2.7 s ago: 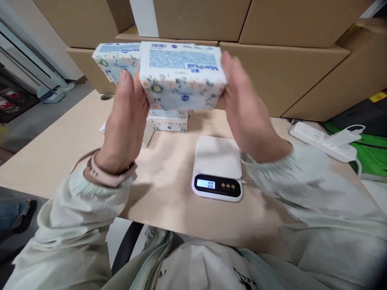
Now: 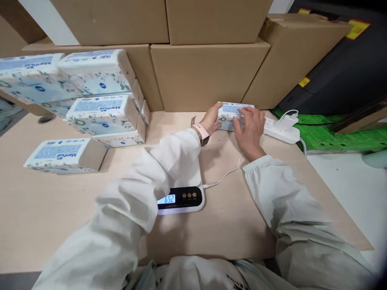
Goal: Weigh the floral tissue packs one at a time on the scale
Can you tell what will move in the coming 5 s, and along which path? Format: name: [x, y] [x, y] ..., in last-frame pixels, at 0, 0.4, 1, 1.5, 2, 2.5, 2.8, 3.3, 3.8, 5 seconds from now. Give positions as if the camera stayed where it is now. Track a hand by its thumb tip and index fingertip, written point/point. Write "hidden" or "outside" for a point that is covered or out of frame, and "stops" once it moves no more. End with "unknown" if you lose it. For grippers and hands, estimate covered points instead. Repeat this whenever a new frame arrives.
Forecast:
floral tissue pack: [104, 115] [104, 115] [109, 128] [175, 158] [179, 156] [179, 156] [179, 156] [179, 156] [179, 156] [250, 86]
right hand: [233, 119]/[235, 112] [204, 119]/[197, 119] [144, 129]/[136, 123] [211, 168]/[204, 153] [227, 169]/[216, 163] [219, 170]/[214, 167] [219, 171]/[214, 168] [217, 172]/[212, 169] [213, 174]/[212, 167] [247, 106]/[258, 98]

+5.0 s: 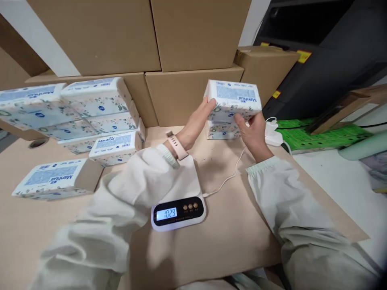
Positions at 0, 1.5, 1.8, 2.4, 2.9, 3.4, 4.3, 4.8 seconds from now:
floral tissue pack: [233, 101] [223, 114] stops
floral tissue pack: [57, 179] [69, 181] [67, 185] [171, 172] stops

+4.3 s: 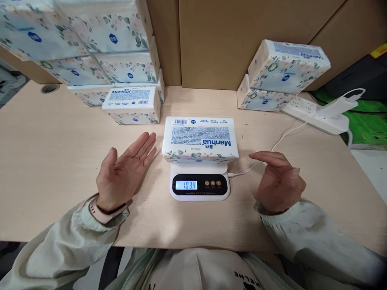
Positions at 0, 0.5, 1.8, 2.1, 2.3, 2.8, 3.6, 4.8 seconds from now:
floral tissue pack: [200, 140] [200, 140] outside [346, 13] [323, 31] stops
floral tissue pack: [132, 106] [132, 106] [132, 106] [132, 106] [132, 106] [132, 106] [201, 141] [205, 139]
left hand: [114, 142]/[149, 136] [117, 142]/[152, 137] outside unknown
right hand: [296, 168]/[255, 159] [294, 172]/[256, 161] outside unknown

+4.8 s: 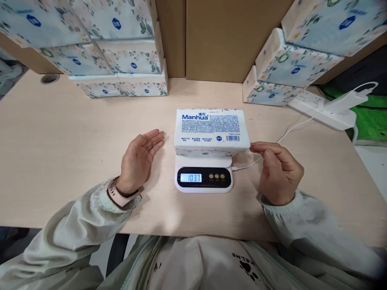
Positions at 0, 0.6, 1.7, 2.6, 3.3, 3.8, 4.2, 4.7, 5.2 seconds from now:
floral tissue pack: [211, 132] [211, 132] [211, 132] [277, 112] [281, 112] [286, 111] stops
floral tissue pack: [115, 18] [115, 18] [115, 18] [115, 18] outside [117, 8] outside [209, 132] [209, 131]
right hand: [262, 150]/[254, 150] [262, 150]/[256, 146] [260, 154]/[255, 145] [296, 112]/[319, 97] outside outside unknown

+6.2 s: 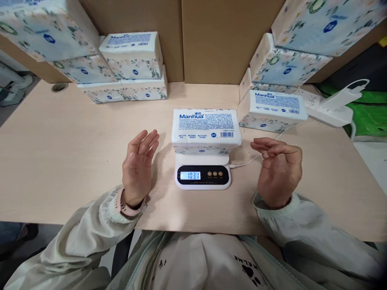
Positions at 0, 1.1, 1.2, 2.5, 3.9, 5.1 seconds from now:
floral tissue pack: [132, 56] [132, 56] [132, 56] [132, 56] [172, 78] [346, 45]
left hand: [132, 147]/[148, 133] [130, 146]/[150, 133] [129, 144]/[151, 131] [112, 78]/[107, 66] [116, 92]/[153, 79] [135, 142]/[155, 130]
right hand: [273, 151]/[268, 153] [268, 151]/[264, 151] [264, 149]/[259, 143] [274, 101]/[268, 77] [204, 76]/[188, 70] [280, 151]/[260, 140]

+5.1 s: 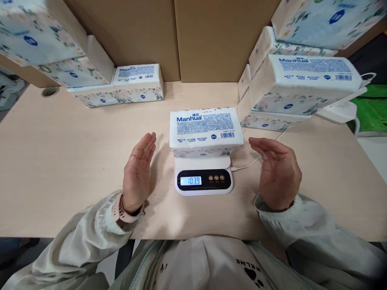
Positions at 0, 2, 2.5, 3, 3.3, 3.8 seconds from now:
floral tissue pack: [36, 31] [36, 31] [36, 31] [120, 69] [199, 136] [202, 133]
left hand: [129, 150]/[151, 135] [175, 38]/[179, 38] unknown

